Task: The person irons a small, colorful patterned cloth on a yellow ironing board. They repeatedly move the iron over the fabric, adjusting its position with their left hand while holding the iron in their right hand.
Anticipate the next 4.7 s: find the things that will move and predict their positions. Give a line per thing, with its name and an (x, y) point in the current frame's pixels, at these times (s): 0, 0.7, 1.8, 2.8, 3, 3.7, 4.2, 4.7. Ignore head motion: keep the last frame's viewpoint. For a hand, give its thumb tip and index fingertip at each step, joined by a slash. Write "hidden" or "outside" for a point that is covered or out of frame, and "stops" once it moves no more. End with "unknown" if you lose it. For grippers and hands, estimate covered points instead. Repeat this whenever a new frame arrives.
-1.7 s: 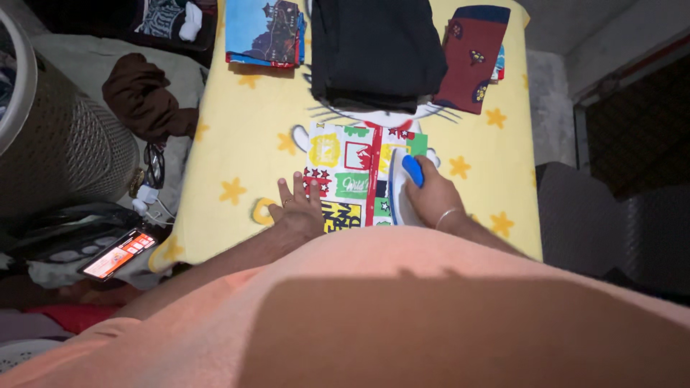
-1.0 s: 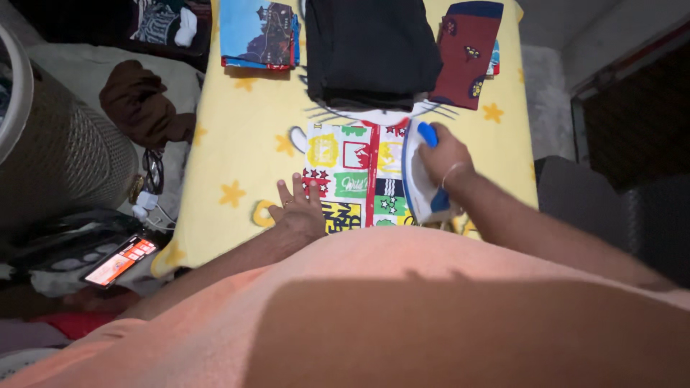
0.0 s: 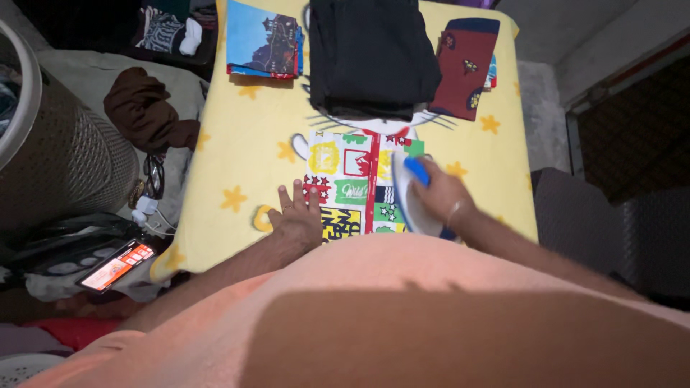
blue and white iron: (418, 195) (422, 183) (416, 193) (414, 203) (411, 208) (418, 184) (421, 188) (432, 189)
left hand: (323, 245)/(309, 188) (316, 252)/(310, 192) (321, 253)/(310, 191) (324, 265)/(307, 190) (324, 264)/(307, 190) (328, 262)/(309, 190) (332, 242)/(315, 199) (316, 198)/(302, 197)
right hand: (412, 183)/(419, 156) (418, 161)/(427, 138) (413, 174)/(422, 149) (407, 182)/(415, 156) (404, 191)/(411, 165) (415, 165)/(424, 140) (416, 169)/(424, 145) (428, 169)/(434, 146)

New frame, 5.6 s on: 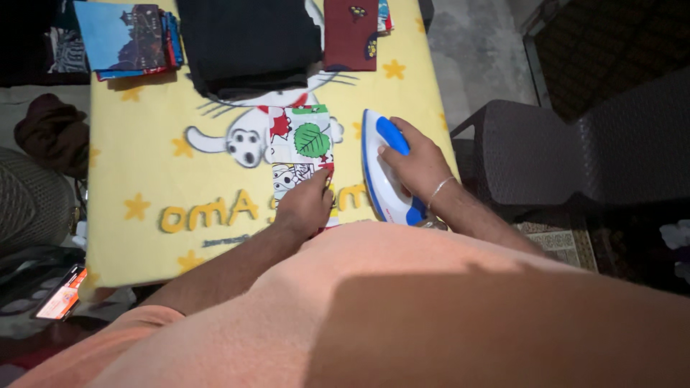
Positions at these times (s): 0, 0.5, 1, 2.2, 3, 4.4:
blue and white iron: (391, 168) (361, 178) (368, 175) (426, 162) (302, 210) (261, 197)
small colorful patterned cloth: (302, 167) (313, 177) (315, 178) (296, 201) (297, 208) (245, 202)
left hand: (334, 189)/(329, 170) (291, 211)/(274, 199) (292, 153)/(261, 135) (237, 195)/(241, 189) (230, 183)/(227, 197) (186, 223)/(164, 196)
right hand: (382, 151)/(391, 122) (353, 162)/(352, 133) (357, 159)/(363, 130) (424, 140)/(438, 115) (300, 212)/(296, 180) (255, 189)/(253, 161)

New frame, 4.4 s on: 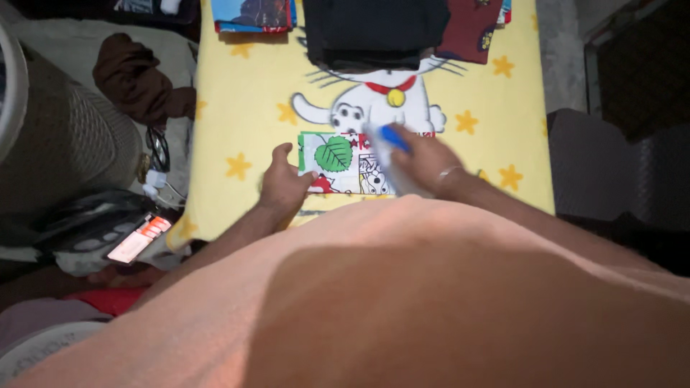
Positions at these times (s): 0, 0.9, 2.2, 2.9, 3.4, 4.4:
blue and white iron: (397, 161) (392, 153) (400, 164) (373, 174) (354, 157) (341, 165)
left hand: (315, 177)/(289, 147) (310, 182)/(298, 159) (306, 121)/(302, 122) (304, 138)/(284, 121) (304, 184)/(293, 196) (304, 187)/(293, 199)
right hand: (396, 152)/(392, 123) (385, 151)/(373, 125) (394, 160)/(385, 134) (370, 173)/(363, 143) (342, 150)/(334, 125) (334, 164)/(322, 140)

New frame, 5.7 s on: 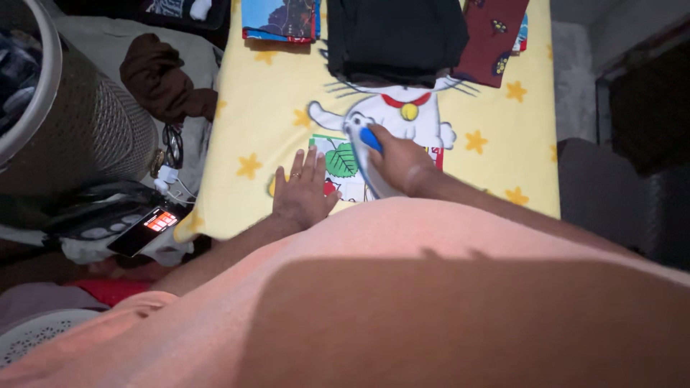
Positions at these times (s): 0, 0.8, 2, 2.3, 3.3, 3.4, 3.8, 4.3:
blue and white iron: (373, 158) (451, 170) (387, 173) (414, 168) (382, 160) (376, 165) (368, 173) (366, 163)
left hand: (338, 193)/(320, 155) (365, 198)/(354, 144) (343, 197)/(326, 144) (340, 197)/(318, 141) (342, 202)/(312, 142) (341, 201)/(310, 144) (345, 199)/(311, 141) (339, 202)/(311, 143)
right hand: (372, 155)/(373, 133) (451, 155)/(461, 133) (385, 170)/(385, 141) (405, 161)/(408, 136) (376, 159)/(372, 136) (370, 163)/(363, 139) (365, 172)/(354, 149) (360, 163)/(350, 140)

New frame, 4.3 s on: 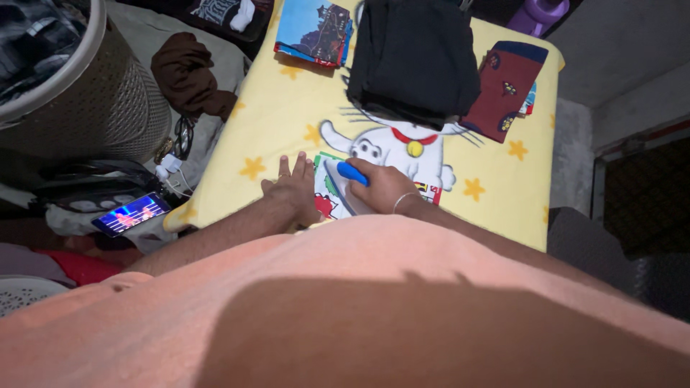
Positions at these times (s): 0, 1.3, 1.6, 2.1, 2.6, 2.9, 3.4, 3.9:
blue and white iron: (357, 189) (350, 188) (347, 191) (361, 182) (372, 185) (374, 194) (391, 198) (409, 198)
left hand: (324, 223)/(306, 160) (320, 198)/(305, 164) (316, 196)/(305, 162) (317, 196)/(304, 162) (316, 195)/(303, 162) (316, 197)/(304, 163) (316, 190)/(305, 156) (316, 197)/(303, 162)
right hand: (350, 188)/(344, 164) (345, 181)/(342, 158) (349, 190)/(343, 164) (353, 174)/(347, 147) (367, 176)/(361, 150) (373, 191)/(363, 165) (391, 201)/(381, 175) (404, 196)/(402, 168)

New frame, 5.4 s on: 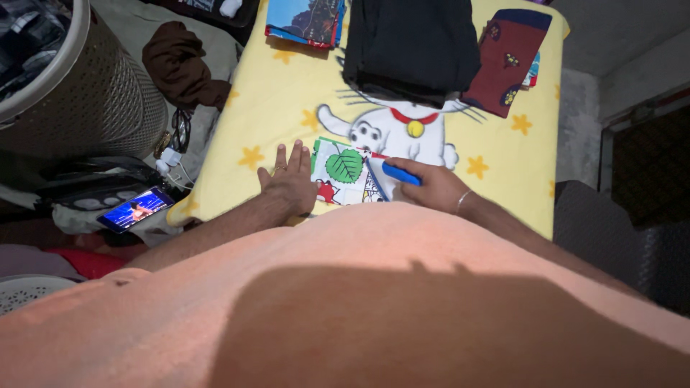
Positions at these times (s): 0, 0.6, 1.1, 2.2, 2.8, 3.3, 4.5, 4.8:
blue and white iron: (401, 186) (420, 175) (407, 181) (426, 181) (420, 180) (417, 183) (423, 176) (422, 185)
left hand: (317, 182)/(303, 148) (318, 183)/(303, 149) (317, 182)/(303, 148) (318, 183)/(304, 150) (339, 199)/(339, 159) stops
right hand: (404, 182)/(393, 157) (413, 165)/(413, 139) (406, 179)/(396, 152) (422, 171)/(423, 145) (417, 173)/(419, 146) (413, 177)/(412, 151) (418, 167)/(418, 140) (421, 183)/(417, 156)

